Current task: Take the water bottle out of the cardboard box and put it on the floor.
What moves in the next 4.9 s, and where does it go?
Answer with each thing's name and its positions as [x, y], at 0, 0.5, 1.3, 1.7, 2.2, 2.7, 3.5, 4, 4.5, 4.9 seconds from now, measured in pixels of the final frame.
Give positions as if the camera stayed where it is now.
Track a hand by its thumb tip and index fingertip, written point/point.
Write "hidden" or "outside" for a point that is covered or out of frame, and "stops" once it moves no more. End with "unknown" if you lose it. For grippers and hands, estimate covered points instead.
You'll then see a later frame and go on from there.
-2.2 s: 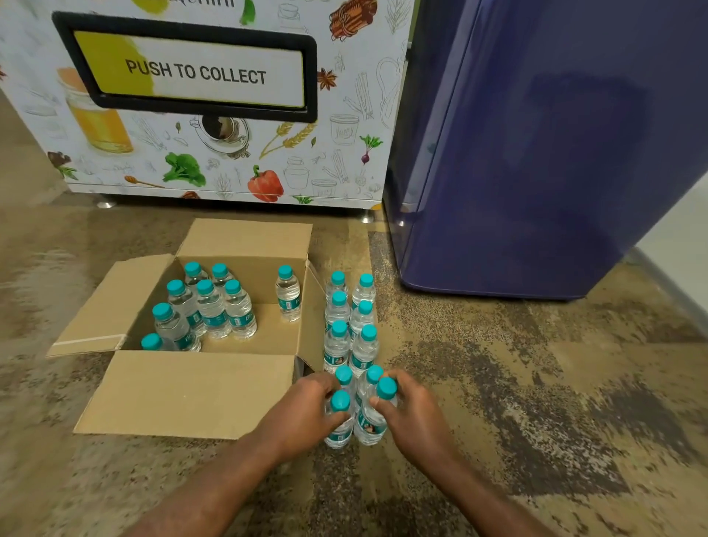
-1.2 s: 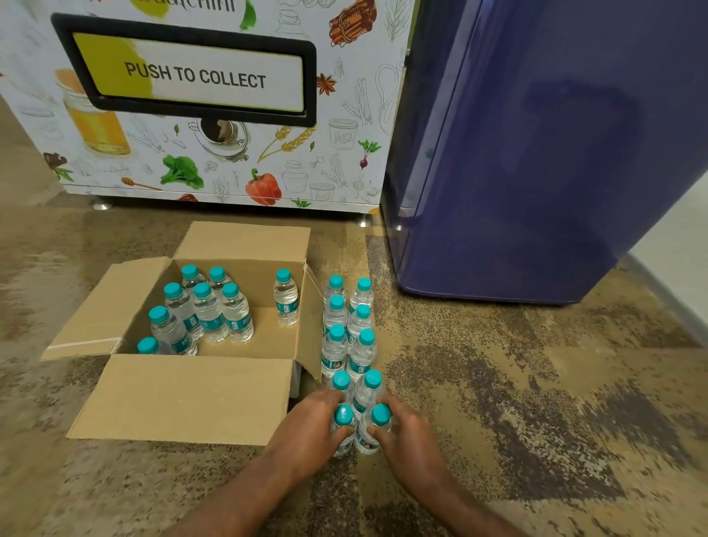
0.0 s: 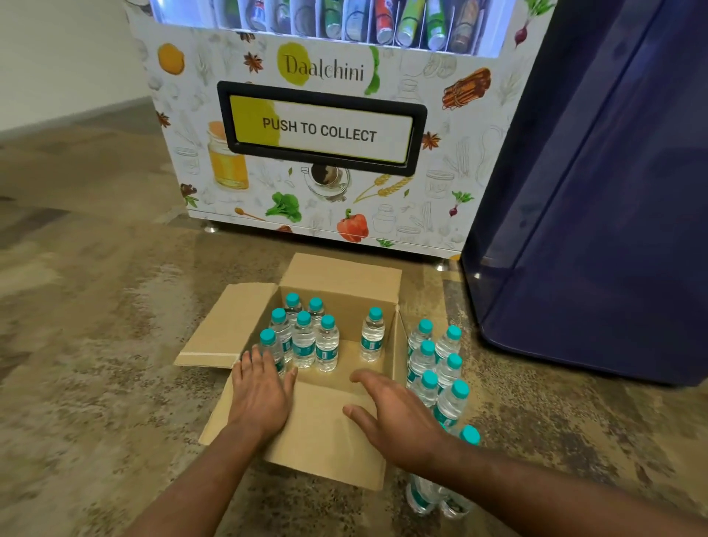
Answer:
small water bottle with teal cap: hidden hidden hidden hidden hidden [286, 327] [508, 378] [512, 442] [495, 459] [494, 456]
small water bottle with teal cap: [271, 348] [271, 348] [271, 348] [267, 347] [284, 351] [324, 324] [547, 379] [529, 470] [504, 490] [496, 490]
left hand: [290, 362]/[263, 343] [283, 356]/[262, 320] [274, 365]/[261, 343] [270, 356]/[262, 342] [272, 359]/[261, 341] [298, 326]/[295, 315] [530, 362]/[527, 343] [532, 435]/[541, 417] [503, 450]/[520, 442] [500, 446]/[518, 441]
right hand: [343, 402]/[346, 370] [334, 391]/[338, 367] [301, 352]/[304, 330] [278, 342]/[261, 327] [279, 359]/[283, 333] [332, 315]/[330, 296] [579, 353]/[594, 339] [548, 448]/[557, 436] [520, 471]/[532, 464] [510, 473]/[522, 466]

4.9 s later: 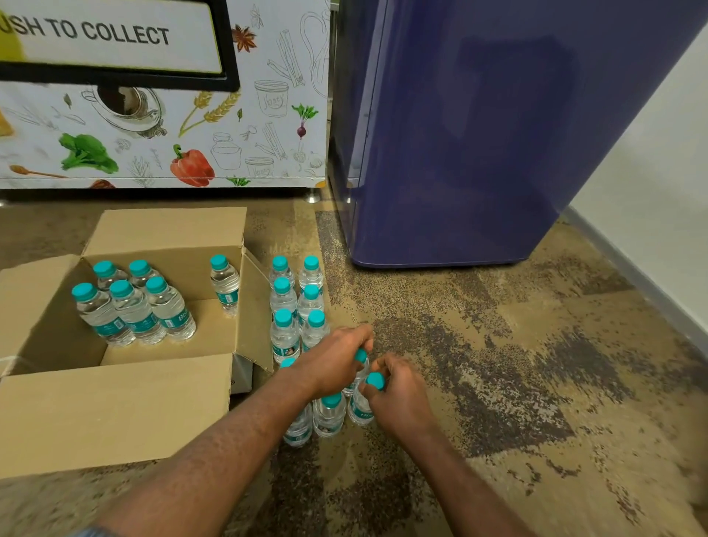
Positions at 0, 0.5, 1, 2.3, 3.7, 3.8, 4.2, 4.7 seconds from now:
small water bottle with teal cap: [170, 308] [170, 308] [170, 308] [170, 308] [176, 304] [180, 304] [172, 243] [324, 239]
small water bottle with teal cap: [225, 282] [225, 282] [225, 282] [225, 282] [218, 275] [217, 269] [211, 238] [387, 245]
left hand: [354, 361]/[367, 352] [342, 338]/[347, 320] [166, 332]/[163, 330] [176, 326]/[155, 316] [169, 289]/[166, 274] [175, 292]/[172, 279] [178, 225]/[169, 214] [332, 223]/[328, 205]
right hand: [362, 384]/[370, 374] [343, 378]/[360, 362] [299, 322]/[317, 317] [189, 325]/[185, 298] [208, 272]/[207, 256] [209, 268]/[205, 265] [202, 226]/[206, 215] [392, 228]/[398, 214]

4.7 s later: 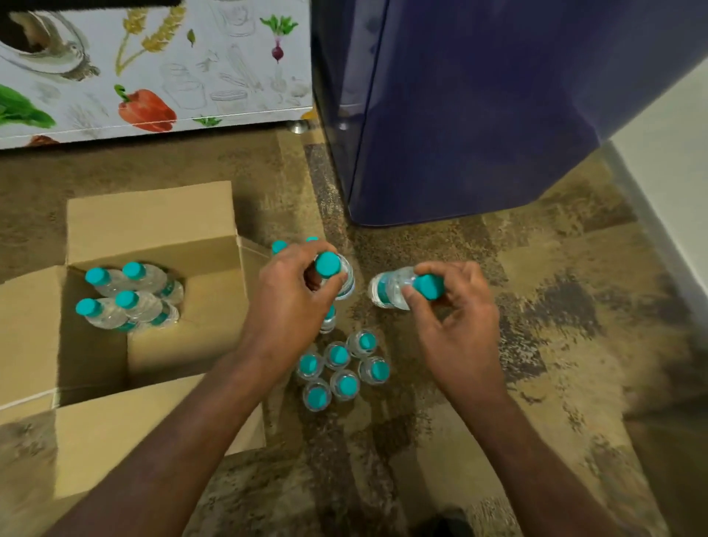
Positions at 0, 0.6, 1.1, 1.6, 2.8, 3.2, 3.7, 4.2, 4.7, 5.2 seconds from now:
small water bottle with teal cap: [334, 275] [368, 300] [362, 313] [358, 314] stops
small water bottle with teal cap: [403, 288] [409, 338] [403, 350] [396, 350] [392, 346] stops
small water bottle with teal cap: [145, 308] [145, 308] [145, 308] [145, 308] [145, 308] [145, 308] [151, 302] [145, 297] [331, 307] [398, 310]
small water bottle with teal cap: [153, 281] [153, 281] [153, 281] [153, 281] [153, 281] [153, 281] [157, 282] [173, 274] [409, 304] [461, 368]
left hand: [343, 272]/[337, 247] [375, 296]/[369, 275] [371, 311]/[361, 295] [364, 314]/[357, 297] [128, 305]/[107, 284] [124, 310]/[106, 284] [139, 302]/[138, 284] [145, 295]/[126, 280] [335, 310]/[322, 291] [409, 314]/[413, 291]
right hand: [410, 289]/[417, 269] [415, 341]/[417, 325] [405, 355]/[406, 340] [393, 354]/[396, 340] [224, 303]/[233, 287] [128, 305]/[125, 271] [141, 300]/[131, 271] [164, 278]/[166, 254] [425, 307]/[436, 279] [475, 372]/[481, 349]

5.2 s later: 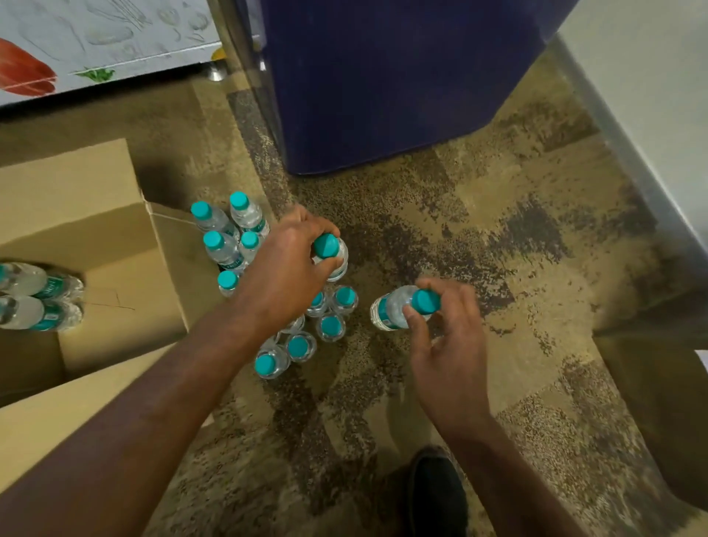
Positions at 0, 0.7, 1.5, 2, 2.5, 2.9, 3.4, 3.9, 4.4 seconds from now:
small water bottle with teal cap: [331, 256] [334, 275] [332, 276] [333, 277] [326, 273] stops
small water bottle with teal cap: [403, 307] [369, 322] [362, 322] stops
small water bottle with teal cap: [38, 314] [38, 314] [38, 314] [38, 314] [38, 314] [38, 314] [58, 307] [78, 300] [71, 309]
small water bottle with teal cap: [38, 281] [38, 281] [38, 281] [38, 281] [38, 281] [38, 281] [38, 281] [46, 278] [59, 274]
left hand: [338, 257]/[339, 229] [330, 277]/[342, 254] [320, 274]/[335, 254] [322, 271]/[333, 251] [294, 262]/[294, 228] [22, 284]/outside outside [11, 304]/[4, 291] [3, 304]/outside
right hand: [414, 308]/[418, 281] [375, 329]/[374, 306] [355, 329]/[366, 302] [355, 327]/[371, 299] [347, 297]/[369, 275] [85, 303]/[114, 258] outside outside outside

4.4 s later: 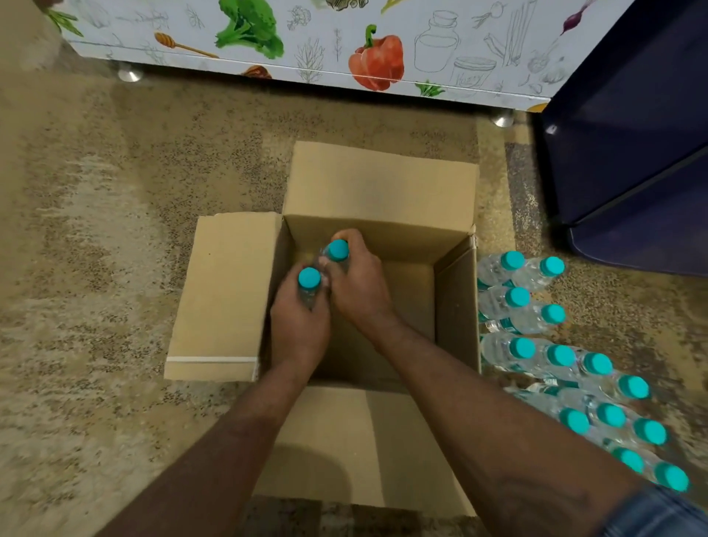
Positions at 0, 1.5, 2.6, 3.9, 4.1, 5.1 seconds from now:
small water bottle with teal cap: [310, 287] [700, 469] [683, 415] [681, 429] [694, 432] outside
small water bottle with teal cap: [335, 256] outside outside [690, 466] [703, 472] outside
left hand: [325, 277]/[311, 258] outside outside [690, 435]/[690, 400] [695, 440]/[701, 400] unknown
right hand: [325, 257]/[330, 243] outside outside [694, 476]/[701, 448] [703, 476]/outside unknown

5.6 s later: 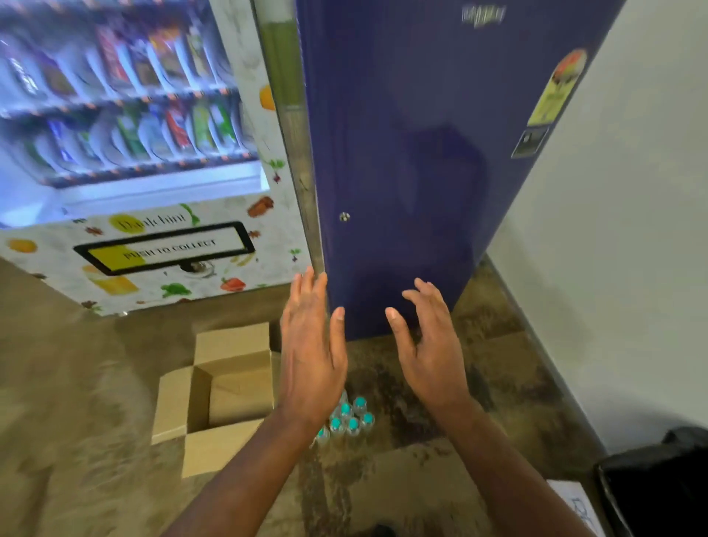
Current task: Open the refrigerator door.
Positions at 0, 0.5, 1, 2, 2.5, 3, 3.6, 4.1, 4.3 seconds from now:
purple refrigerator door: [426, 155] [426, 155] [426, 155] [426, 155] [426, 155] [426, 155] [442, 145] [442, 154] [443, 151]
left hand: [335, 308]/[321, 272] [240, 170]/[193, 76] outside outside outside outside outside outside outside
right hand: [394, 312]/[405, 294] [382, 192]/[411, 143] outside outside outside outside outside stops

